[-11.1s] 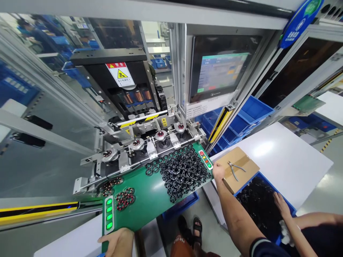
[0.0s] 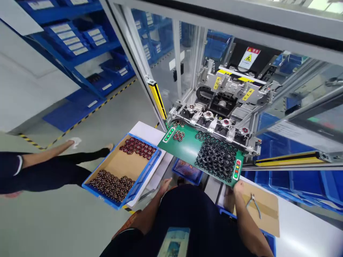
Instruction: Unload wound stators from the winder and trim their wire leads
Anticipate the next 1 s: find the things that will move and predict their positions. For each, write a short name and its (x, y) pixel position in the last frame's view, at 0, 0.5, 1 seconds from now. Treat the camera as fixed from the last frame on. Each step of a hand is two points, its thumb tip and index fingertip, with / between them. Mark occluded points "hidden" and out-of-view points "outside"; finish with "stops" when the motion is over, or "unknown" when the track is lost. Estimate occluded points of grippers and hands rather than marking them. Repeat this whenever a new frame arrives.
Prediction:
right hand: (233, 174)/(234, 176) (218, 201)/(219, 208) (230, 196)/(232, 198)

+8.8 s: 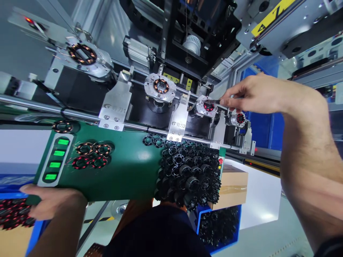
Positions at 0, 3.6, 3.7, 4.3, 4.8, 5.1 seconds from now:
blue-handled wire cutters: (221, 102) (169, 75) (169, 75) (109, 37) (98, 34) (101, 36)
left hand: (54, 158)/(48, 164) (28, 190)/(38, 195) unknown
right hand: (224, 103)/(221, 105) (164, 79)/(174, 85) (164, 80)/(173, 85) (95, 42)/(133, 65) (62, 31)/(106, 58) (69, 31)/(109, 57)

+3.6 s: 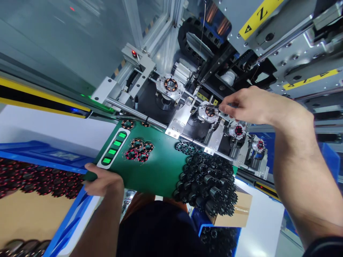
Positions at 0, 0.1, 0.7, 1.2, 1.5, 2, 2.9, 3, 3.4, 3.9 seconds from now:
blue-handled wire cutters: (221, 107) (221, 107) (205, 89) (195, 84) (195, 84) (196, 85) (181, 77) (179, 77) stops
right hand: (219, 111)/(219, 113) (218, 111)/(219, 113) (200, 92)/(209, 103) (179, 80)/(188, 93) (180, 79)/(189, 92) (186, 78)/(194, 90) (175, 78)/(190, 88) (176, 78)/(188, 88) (179, 75)/(189, 89) (178, 74)/(188, 88)

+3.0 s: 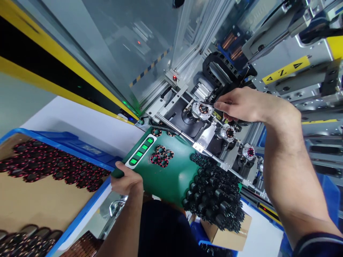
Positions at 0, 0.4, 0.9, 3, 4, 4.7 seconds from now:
blue-handled wire cutters: (215, 106) (214, 106) (213, 106) (243, 242) hidden hidden
right hand: (213, 107)/(219, 114) (215, 105)/(219, 115) (215, 104)/(219, 114) (248, 247)/(244, 236) (233, 147)/(235, 136) (221, 146)/(222, 141)

